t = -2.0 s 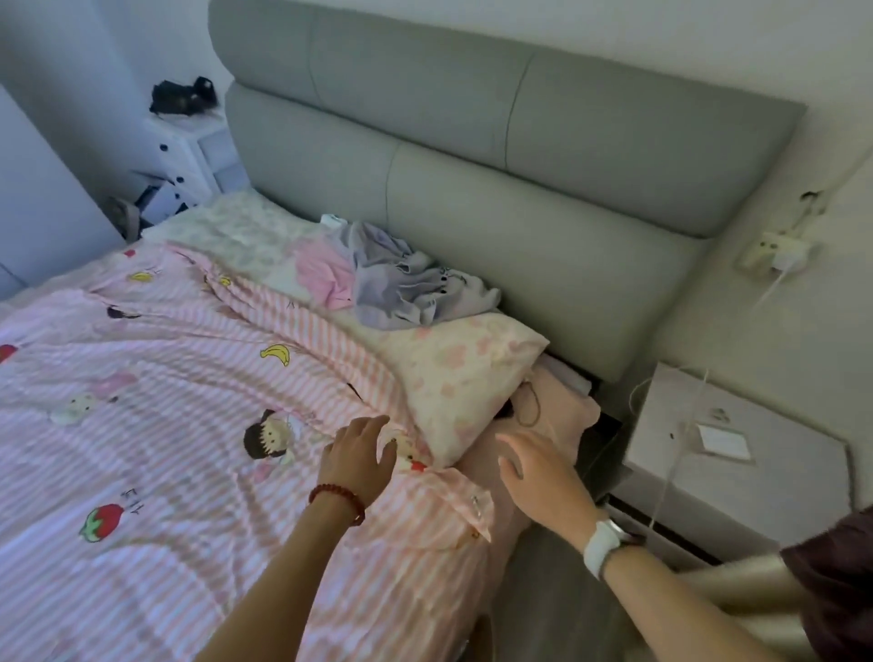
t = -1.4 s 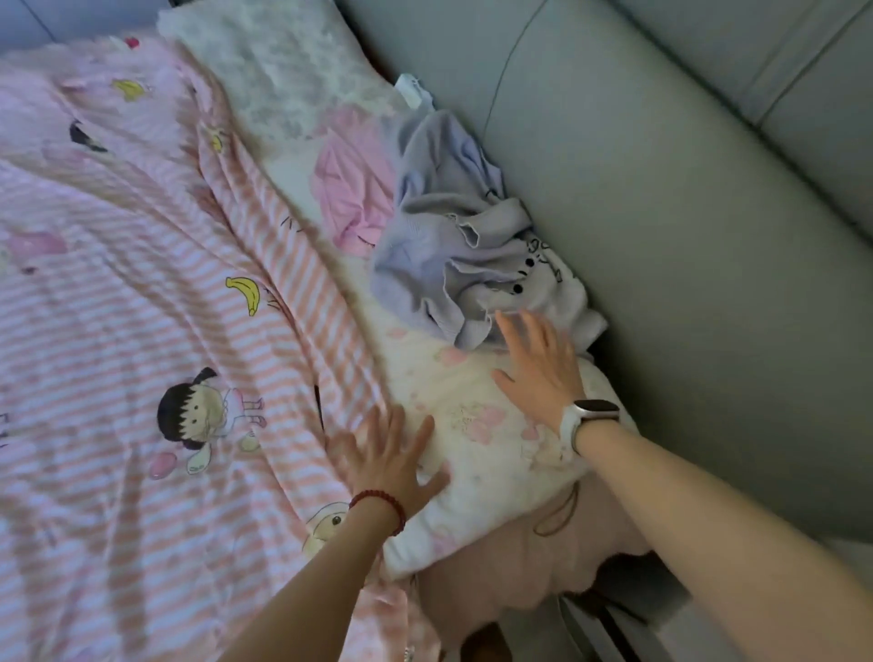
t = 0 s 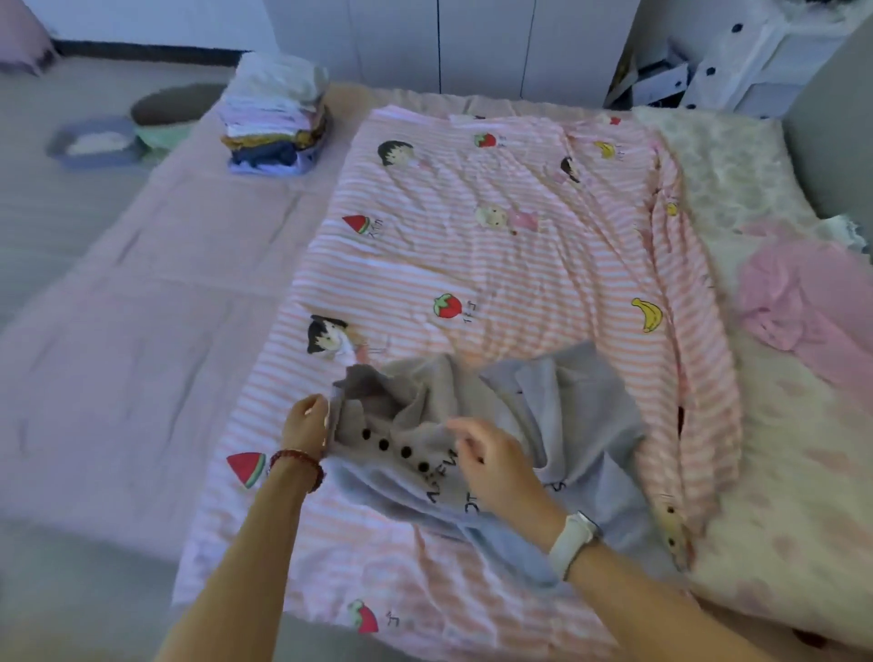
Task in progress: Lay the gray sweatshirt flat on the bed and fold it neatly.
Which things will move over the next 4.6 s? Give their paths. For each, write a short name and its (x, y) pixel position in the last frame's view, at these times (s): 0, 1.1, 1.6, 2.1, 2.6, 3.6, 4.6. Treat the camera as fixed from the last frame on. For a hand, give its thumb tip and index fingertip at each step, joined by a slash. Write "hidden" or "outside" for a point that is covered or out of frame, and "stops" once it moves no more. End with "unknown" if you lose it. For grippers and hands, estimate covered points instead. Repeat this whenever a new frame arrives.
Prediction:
gray sweatshirt: (511, 450) (468, 452) (597, 587) (564, 557) (478, 394) (483, 402) (495, 427)
left hand: (327, 398)/(334, 403) (295, 376)/(300, 375) (201, 259)/(209, 335) (340, 217)/(304, 281) (393, 252)/(378, 241) (406, 528)/(402, 535) (534, 513)/(521, 476)
right hand: (455, 435)/(439, 417) (502, 334)/(500, 333) outside (808, 228)/outside (532, 265)/(540, 242) (606, 486)/(607, 495) (725, 541)/(721, 544)

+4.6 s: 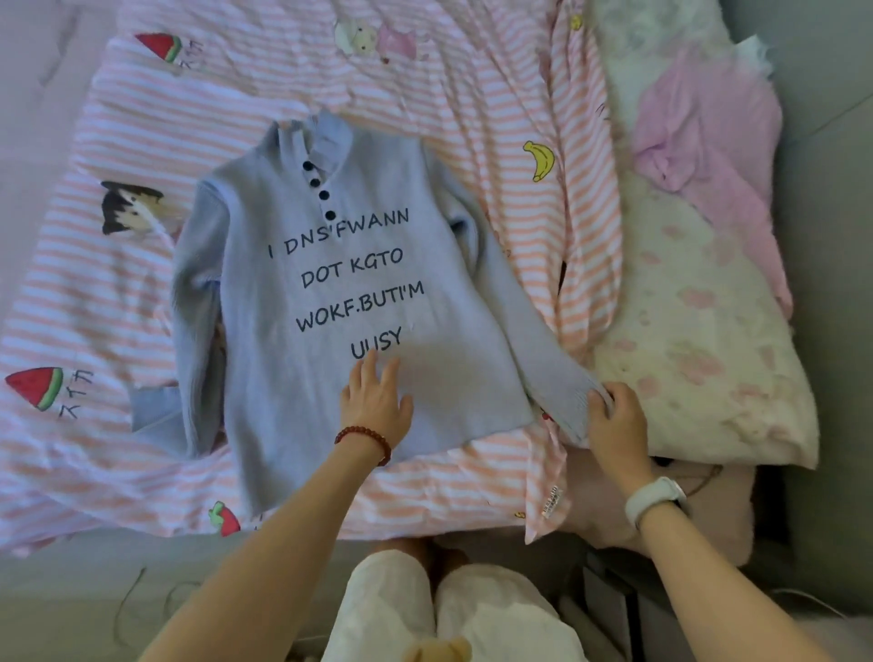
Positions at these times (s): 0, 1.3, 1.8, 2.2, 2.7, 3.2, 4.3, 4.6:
gray sweatshirt: (360, 303) (429, 263) (382, 275) (422, 245) (347, 299) (357, 292) (343, 288) (314, 282)
left hand: (405, 389)/(393, 353) (531, 184)/(521, 182) (536, 247)/(540, 211) (434, 170)/(439, 177) (210, 264)/(220, 272) (191, 322)/(160, 324) (174, 415)/(161, 408) (31, 440)/(44, 446)
right hand: (592, 389)/(589, 393) (694, 238)/(724, 238) (665, 233)/(654, 242) (597, 112)/(586, 122) (365, 260)/(360, 240) (309, 302)/(302, 269) (183, 363)/(207, 335) (165, 357)/(160, 339)

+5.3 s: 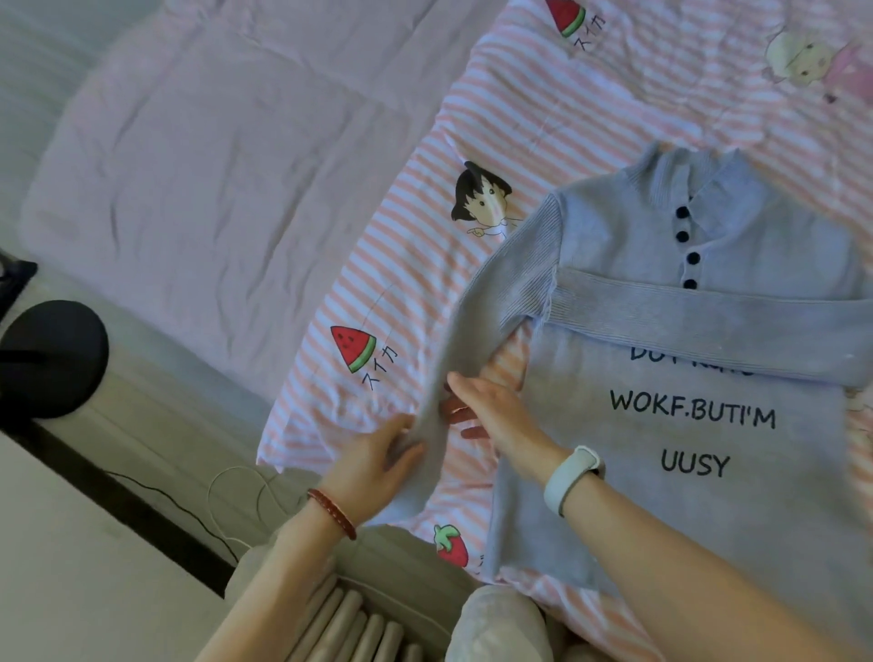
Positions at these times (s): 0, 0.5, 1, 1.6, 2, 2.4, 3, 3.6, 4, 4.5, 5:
gray sweatshirt: (689, 393) (699, 398) (702, 406) (676, 393) (687, 368) (681, 358) (684, 356) (722, 457) (687, 479) (669, 465) (671, 466)
left hand: (417, 442)/(422, 426) (504, 341)/(508, 297) (603, 295)/(573, 302) (599, 275)/(588, 253) (633, 200)/(632, 161) (628, 186)/(613, 168) (643, 168)/(635, 170) (699, 389)/(675, 376) (637, 467)/(617, 465) (527, 327)/(519, 327) (499, 321)/(490, 329)
right hand: (445, 375)/(439, 393) (523, 407)/(520, 413) (733, 416)/(757, 438) outside (747, 187)/(715, 166) (722, 154)/(730, 157) (782, 208)/(800, 204) (859, 409)/(866, 424) (852, 517)/(843, 513) (801, 377)/(794, 342) (805, 387)/(815, 367)

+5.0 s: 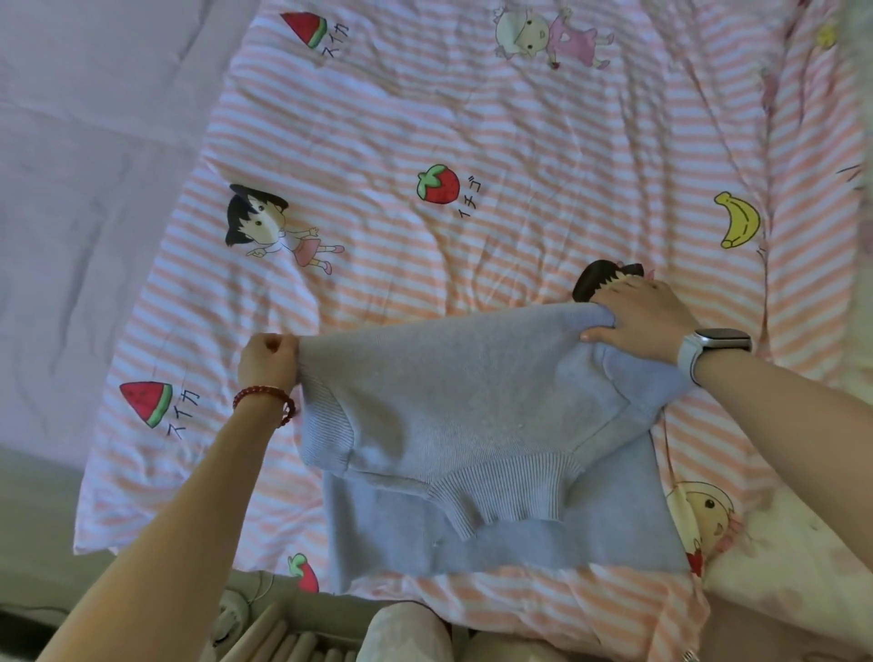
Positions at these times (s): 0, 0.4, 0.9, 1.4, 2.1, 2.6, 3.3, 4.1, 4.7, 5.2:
gray sweatshirt: (491, 430) (491, 434) (487, 336) (482, 347) (481, 346) (483, 350) (503, 346) (394, 343) (397, 352) (398, 354)
left hand: (292, 335)/(292, 345) (391, 356)/(388, 318) (376, 230)/(366, 214) (378, 435)/(381, 397) (416, 321)/(394, 279) (477, 370)/(471, 324) (475, 369)/(469, 320) (336, 342)/(340, 345) (293, 342)/(341, 346) (355, 363)/(342, 329)
right hand: (577, 325)/(587, 305) (590, 323)/(591, 318) (630, 224)/(656, 227) (641, 396)/(634, 390) (620, 322)/(633, 296) (604, 325)/(627, 302) (623, 322)/(623, 312) (415, 345)/(410, 329) (355, 397)/(343, 382) (437, 374)/(428, 365)

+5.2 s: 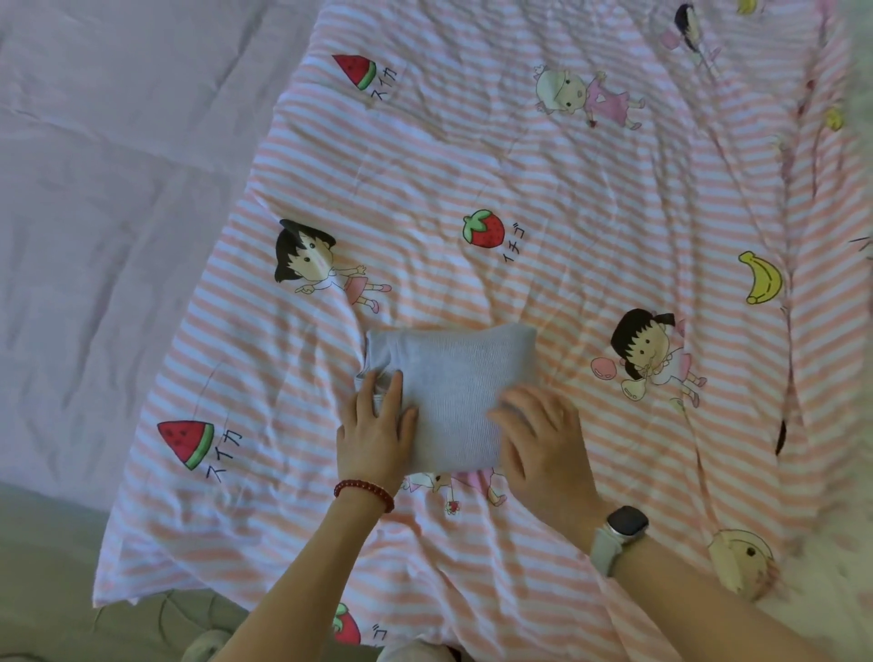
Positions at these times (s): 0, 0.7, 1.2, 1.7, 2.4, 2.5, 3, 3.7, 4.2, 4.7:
gray sweatshirt: (453, 399) (451, 394) (447, 420) (193, 558) outside outside outside outside outside outside
left hand: (408, 406)/(393, 370) (405, 380)/(365, 358) (368, 416)/(353, 390) outside outside outside outside outside outside outside
right hand: (506, 426)/(492, 414) (493, 381)/(516, 337) (500, 396)/(509, 355) (228, 524)/(232, 469) outside outside outside outside outside outside

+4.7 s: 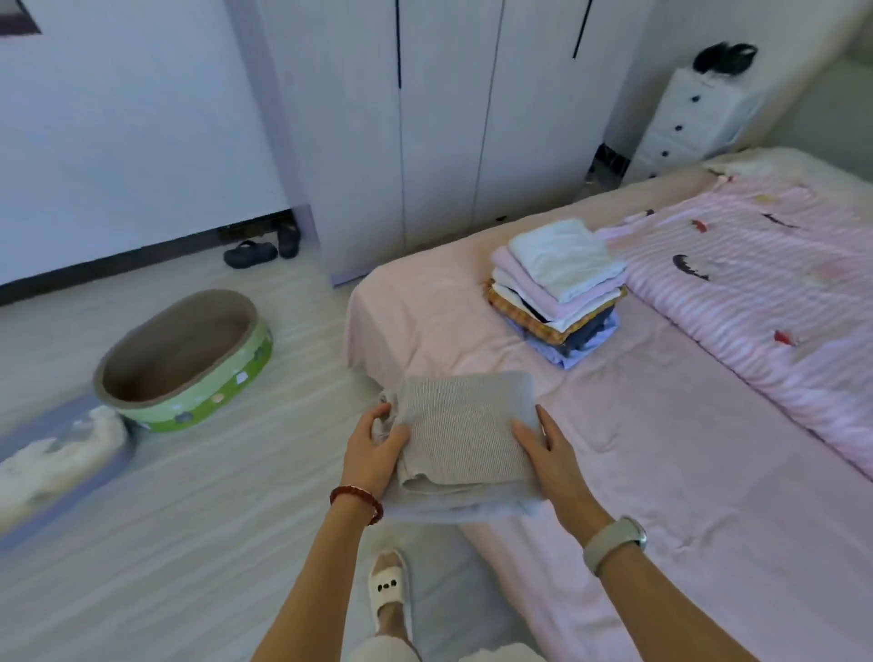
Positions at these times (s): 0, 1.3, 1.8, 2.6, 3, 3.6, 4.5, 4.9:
gray sweatshirt: (461, 444) (567, 258) (567, 258) (567, 258) (567, 258) hidden hidden hidden
left hand: (404, 423)/(394, 402) (566, 248)/(561, 226) (572, 259)/(555, 249) (592, 204)/(598, 182) (637, 283)/(645, 279) outside outside outside
right hand: (513, 419)/(526, 400) (582, 227)/(578, 220) (574, 245)/(573, 231) (654, 225)/(658, 216) (744, 374)/(753, 367) outside unknown

